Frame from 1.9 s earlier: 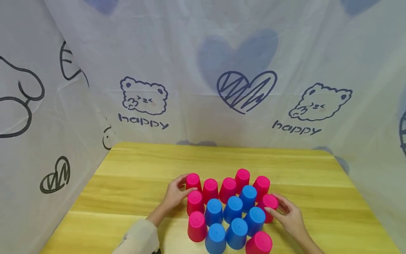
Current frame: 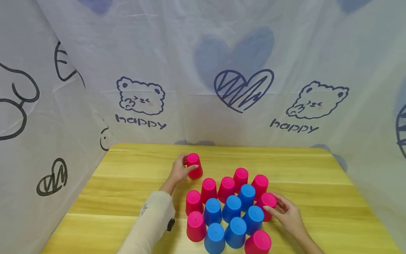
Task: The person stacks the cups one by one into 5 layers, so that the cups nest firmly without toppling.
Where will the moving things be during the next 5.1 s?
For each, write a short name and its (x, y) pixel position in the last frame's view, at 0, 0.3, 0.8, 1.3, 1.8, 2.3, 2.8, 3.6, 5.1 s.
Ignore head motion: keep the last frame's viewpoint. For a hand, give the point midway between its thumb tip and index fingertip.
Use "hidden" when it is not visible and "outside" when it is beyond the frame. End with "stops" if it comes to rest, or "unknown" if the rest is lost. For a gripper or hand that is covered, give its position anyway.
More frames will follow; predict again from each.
pink plastic cup: (267, 205) (267, 205) (267, 205) (267, 206) (269, 207) (275, 204) (280, 196) (281, 180) (236, 161)
left hand: (193, 159) (195, 160) (197, 160) (196, 160) (188, 165) (189, 173) (188, 182) (191, 191) (195, 194)
right hand: (262, 195) (263, 195) (263, 195) (263, 196) (265, 195) (272, 192) (278, 186) (278, 172) (238, 151)

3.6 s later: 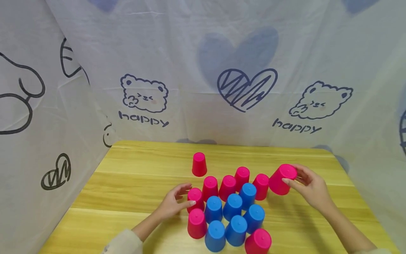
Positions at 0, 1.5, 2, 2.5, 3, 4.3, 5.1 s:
pink plastic cup: (283, 179) (238, 160) (227, 156) (223, 156) (217, 160) (215, 165) (218, 167)
right hand: (280, 171) (240, 150) (227, 148) (223, 148) (216, 152) (215, 156) (223, 151)

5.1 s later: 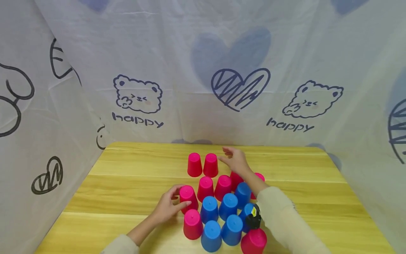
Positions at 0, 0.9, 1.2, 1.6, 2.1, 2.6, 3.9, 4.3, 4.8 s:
pink plastic cup: (188, 198) (186, 194) (185, 192) (185, 188) (185, 183) (187, 174) (209, 157) (214, 156) (219, 154)
left hand: (189, 191) (187, 184) (186, 183) (186, 179) (186, 174) (187, 167) (208, 150) (212, 148) (216, 145)
right hand: (218, 151) (232, 156) (238, 158) (244, 162) (249, 166) (251, 170) (251, 174) stops

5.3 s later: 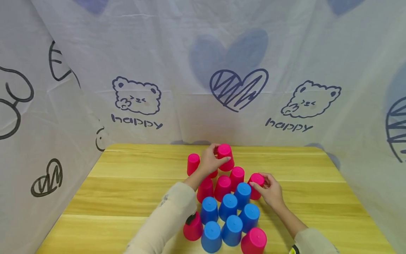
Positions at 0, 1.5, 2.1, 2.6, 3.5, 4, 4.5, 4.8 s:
pink plastic cup: (225, 157) (228, 166) (229, 165) (225, 166) stops
pink plastic cup: (256, 186) (256, 186) (256, 186) (256, 186) (257, 183) (256, 179) (253, 171) (252, 167)
left hand: (223, 150) (225, 161) (224, 160) (223, 152) (206, 165) (204, 171) (202, 178) (203, 179)
right hand: (251, 175) (251, 176) (251, 175) (251, 175) (253, 174) (251, 169) (249, 161) (248, 158)

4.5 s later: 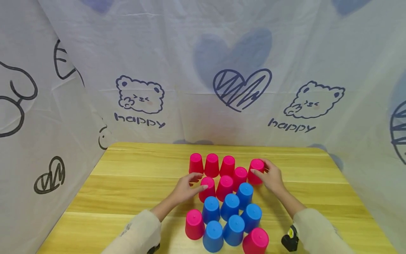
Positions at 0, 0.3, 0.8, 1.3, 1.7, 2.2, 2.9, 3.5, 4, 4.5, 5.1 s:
pink plastic cup: (256, 171) (255, 167) (250, 165) (245, 163) stops
pink plastic cup: (207, 188) (207, 188) (207, 188) (207, 188) (207, 188) (208, 188) (205, 190) (203, 190) (202, 191) (200, 191) (198, 190)
right hand: (252, 161) (251, 158) (246, 156) (242, 156) (241, 157) (242, 157) (246, 157) (243, 165) (239, 169) (238, 170) (242, 169)

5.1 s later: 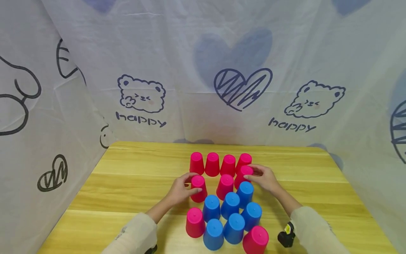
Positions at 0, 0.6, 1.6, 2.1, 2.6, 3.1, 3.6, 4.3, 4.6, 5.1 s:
pink plastic cup: (199, 188) (197, 188) (194, 182) (192, 171) (193, 163) (194, 160) (197, 156) (199, 153) (199, 151) (200, 149)
pink plastic cup: (244, 176) (252, 176) (261, 171) (260, 166) stops
left hand: (199, 179) (197, 177) (194, 171) (192, 163) (193, 156) (194, 153) (196, 149) (199, 146) (198, 143) (200, 142)
right hand: (242, 168) (250, 166) (258, 160) (258, 157) (258, 157) (258, 158) (262, 156) (255, 162) (248, 166) (239, 170)

